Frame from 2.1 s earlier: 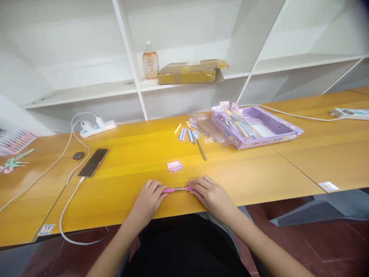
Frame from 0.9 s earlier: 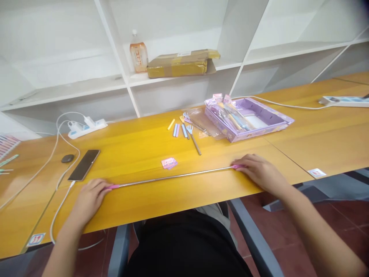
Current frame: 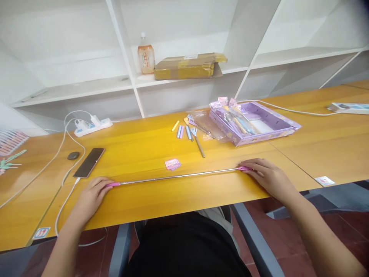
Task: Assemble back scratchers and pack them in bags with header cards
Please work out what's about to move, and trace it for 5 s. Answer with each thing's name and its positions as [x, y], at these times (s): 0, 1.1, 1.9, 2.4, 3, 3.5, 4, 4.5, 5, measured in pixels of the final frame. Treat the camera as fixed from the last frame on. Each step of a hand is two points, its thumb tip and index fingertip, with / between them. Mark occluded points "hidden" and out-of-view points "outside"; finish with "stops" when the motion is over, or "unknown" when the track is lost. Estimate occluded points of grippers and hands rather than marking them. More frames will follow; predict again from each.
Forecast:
pink telescopic back scratcher: [176, 177] [171, 188] [173, 194] [169, 153] [162, 148] [174, 149] [186, 145] [186, 144] [175, 159]
clear plastic bag: hidden hidden hidden [205, 119] [144, 144] [159, 151] [141, 144] [141, 144] [136, 156]
left hand: [111, 186]/[116, 183] [163, 190]/[165, 190] [162, 195]/[165, 194] [164, 160]/[161, 157] [163, 158]/[164, 160] [172, 167]/[172, 168] [153, 151]/[154, 152] [156, 155]/[152, 150] [158, 156]/[154, 150]
right hand: [246, 169]/[239, 167] [183, 188]/[178, 186] [201, 134]/[208, 132] [207, 128]/[205, 124] [172, 162]/[169, 160] [170, 152]/[169, 154] [182, 144]/[178, 149] [174, 154]/[178, 156] [174, 160]/[171, 155]

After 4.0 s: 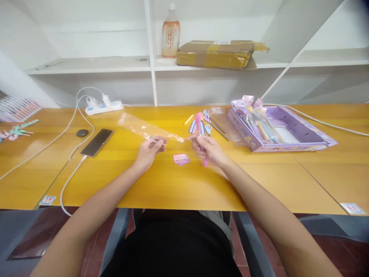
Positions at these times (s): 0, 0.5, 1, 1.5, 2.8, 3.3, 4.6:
pink telescopic back scratcher: [202, 140] [201, 138] [186, 153] [182, 145] [180, 149] [164, 139] [162, 140]
clear plastic bag: [153, 131] [153, 131] [145, 143] [151, 143] [159, 143] [142, 132] [158, 135]
left hand: [164, 141]/[164, 142] [167, 145]/[163, 139] [168, 146]/[164, 139] [159, 136]/[157, 140] [170, 146]/[168, 145] [148, 130]/[148, 132] [179, 158]/[179, 158]
right hand: [197, 138]/[191, 142] [186, 147]/[190, 150] [185, 154]/[181, 148] [187, 149]/[186, 149] [182, 152]/[180, 152] [186, 151]/[181, 150] [181, 156]/[183, 156]

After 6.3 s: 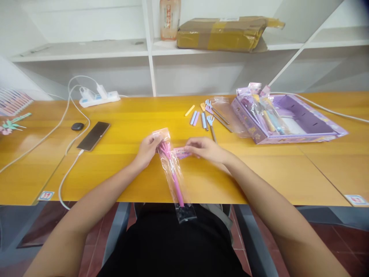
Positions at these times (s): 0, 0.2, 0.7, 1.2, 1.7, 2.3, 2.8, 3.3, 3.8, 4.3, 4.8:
pink telescopic back scratcher: [174, 173] [173, 188] [172, 194] [173, 197] [174, 201] [174, 202] [175, 205] stops
clear plastic bag: [174, 175] [174, 192] [173, 199] [173, 200] [173, 204] stops
pink header card: [181, 151] [181, 150] [183, 148] [185, 140] [181, 144] [180, 147] [179, 150] [178, 153] [178, 158] stops
left hand: [164, 135]/[162, 143] [170, 140]/[167, 153] [172, 144]/[170, 151] [172, 145]/[171, 152] [181, 156]/[179, 153] [181, 152]/[180, 155] [181, 163]/[183, 156] [182, 163]/[183, 157] [179, 151]/[179, 157] [179, 152]/[176, 157] [180, 155]/[180, 154]
right hand: [183, 150]/[186, 154] [183, 152]/[182, 146] [182, 149]/[185, 148] [188, 138]/[191, 140] [184, 144]/[185, 144] [185, 148]/[188, 149] [181, 148]/[182, 149] [178, 154]/[179, 149] [179, 150]/[184, 155] [178, 151]/[182, 155] [178, 149]/[181, 154]

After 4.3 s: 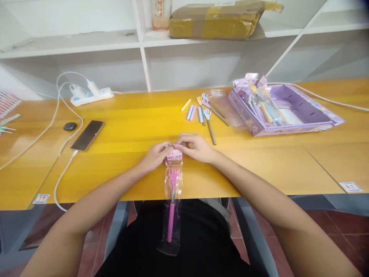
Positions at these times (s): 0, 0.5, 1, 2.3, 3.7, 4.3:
pink telescopic back scratcher: [172, 203] [171, 203] [171, 202] [173, 205] [258, 102] [267, 103]
clear plastic bag: [172, 202] [171, 201] [171, 201] [174, 203] [257, 101] [267, 101]
pink header card: [174, 155] [173, 157] [174, 159] [178, 160] [250, 78] [257, 77]
metal telescopic rod with blue claw: [210, 128] [210, 128] [210, 128] [210, 128] [210, 128] [234, 123]
left hand: [175, 148]/[172, 153] [176, 151]/[177, 151] [174, 151]/[178, 152] [180, 165]/[178, 157] [166, 141]/[166, 137] [167, 145]/[168, 140]
right hand: [174, 147]/[178, 152] [173, 146]/[177, 150] [175, 145]/[177, 149] [177, 164]/[177, 154] [264, 106]/[272, 104] [206, 124]/[212, 129]

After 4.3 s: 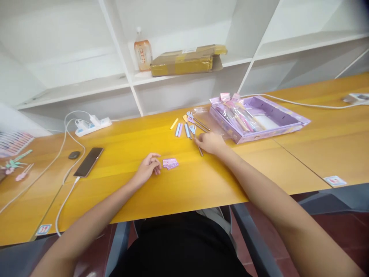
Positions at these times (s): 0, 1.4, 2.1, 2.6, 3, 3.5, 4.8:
metal telescopic rod with blue claw: [197, 141] [210, 158] [198, 179] [193, 179] [195, 183] [198, 186] [184, 184]
light blue handle grip: [178, 130] [155, 183] [164, 189] [162, 189] [162, 190] [162, 192] [167, 192]
left hand: [160, 162]/[160, 158] [148, 189]/[142, 191] [155, 192]/[151, 194] [155, 193]/[151, 194] [154, 194]/[149, 195] [153, 194]/[148, 197] [158, 197]/[164, 197]
right hand: [194, 139]/[201, 143] [204, 155]/[208, 163] [202, 175]/[199, 181] [200, 175]/[197, 180] [200, 177]/[196, 182] [199, 183]/[197, 187] [212, 169]/[192, 176]

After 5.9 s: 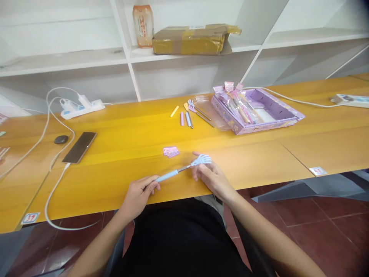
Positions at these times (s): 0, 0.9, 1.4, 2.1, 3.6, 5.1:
metal telescopic rod with blue claw: [187, 167] [181, 165] [187, 160] [186, 163] [180, 168] [176, 180]
light blue handle grip: [165, 177] [147, 172] [111, 173] [115, 173] [102, 181] [160, 182]
left hand: [157, 181]/[161, 187] [142, 175]/[143, 171] [105, 178]/[106, 174] [109, 176]/[113, 171] [93, 181]/[98, 183] [149, 184]/[152, 188]
right hand: [199, 163]/[191, 154] [206, 163]/[201, 164] [256, 151]/[258, 151] unknown

